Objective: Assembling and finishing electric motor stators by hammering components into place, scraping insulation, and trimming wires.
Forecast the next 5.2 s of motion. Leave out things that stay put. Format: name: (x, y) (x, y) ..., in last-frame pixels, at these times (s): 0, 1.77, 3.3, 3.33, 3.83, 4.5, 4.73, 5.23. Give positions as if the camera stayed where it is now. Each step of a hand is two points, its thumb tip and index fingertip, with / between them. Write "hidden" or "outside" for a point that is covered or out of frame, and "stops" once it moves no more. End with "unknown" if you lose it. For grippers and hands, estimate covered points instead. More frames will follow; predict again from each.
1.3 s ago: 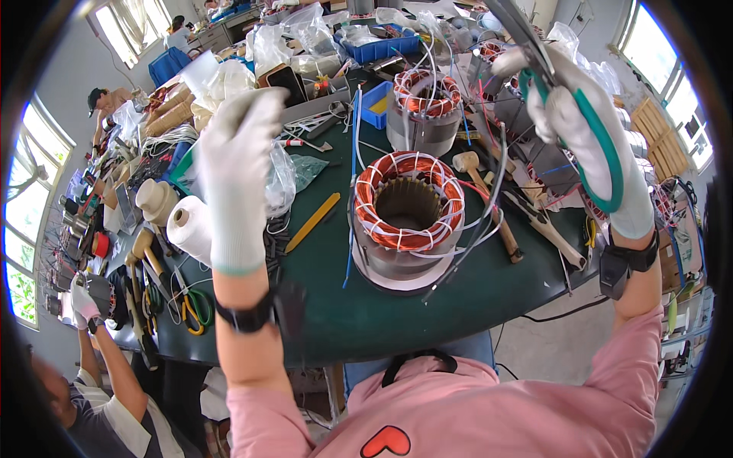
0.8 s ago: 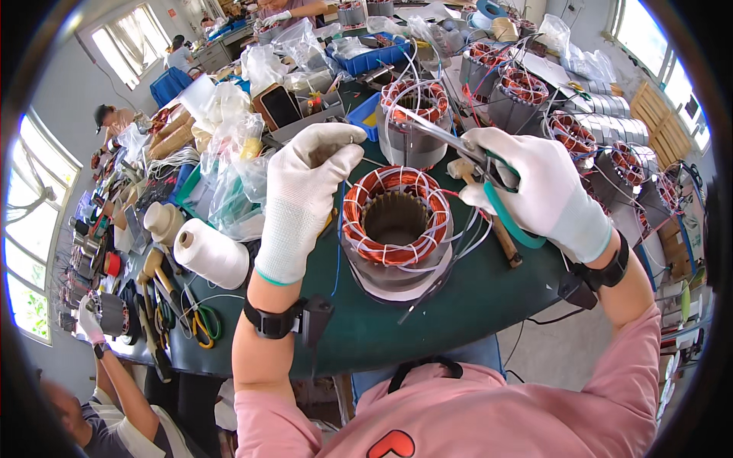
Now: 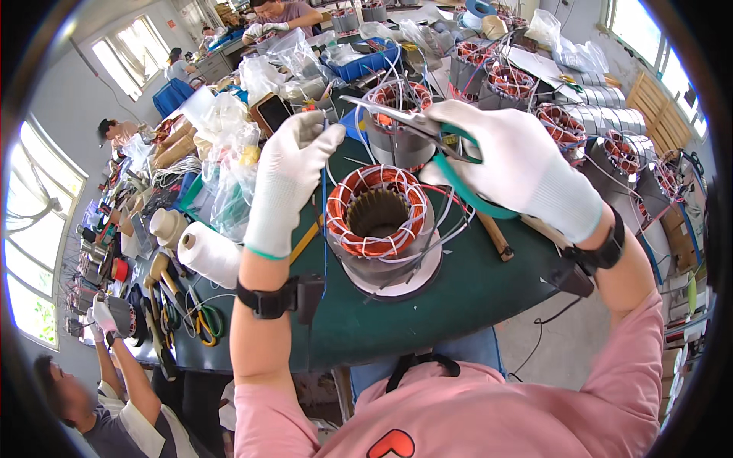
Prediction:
green-handled scissors: (438, 136) (411, 166) (491, 238) (488, 234) (476, 214) (476, 224) (482, 227) (541, 220)
left hand: (333, 127)/(318, 120) (340, 160)/(345, 151) (448, 202)/(447, 197) (449, 199)/(448, 193) (451, 196)/(452, 191) (463, 207)/(462, 201) (466, 213)/(466, 208) (419, 96)/(418, 80)
right hand: (433, 178)/(436, 114) (400, 183)/(407, 147) (483, 250)/(487, 226) (478, 250)/(484, 221) (462, 232)/(477, 192) (472, 236)/(479, 214) (471, 238)/(480, 228) (535, 217)/(533, 221)

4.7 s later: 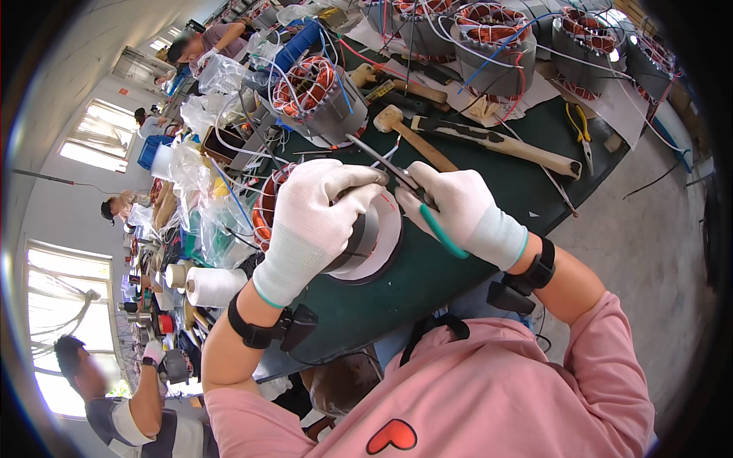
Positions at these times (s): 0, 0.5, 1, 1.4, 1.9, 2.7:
green-handled scissors: (412, 187) (498, 146) (430, 135) (455, 157) (434, 179) (447, 193)
left hand: (366, 188)/(371, 180) (218, 128)/(214, 111) (276, 116)/(295, 105) (392, 168)/(349, 147) (379, 149)/(389, 151) (383, 185)/(398, 184)
right hand: (402, 204)/(412, 189) (484, 148)/(492, 149) (407, 141)/(428, 135) (437, 159)/(454, 167) (415, 193)/(418, 150) (421, 204)/(436, 185)

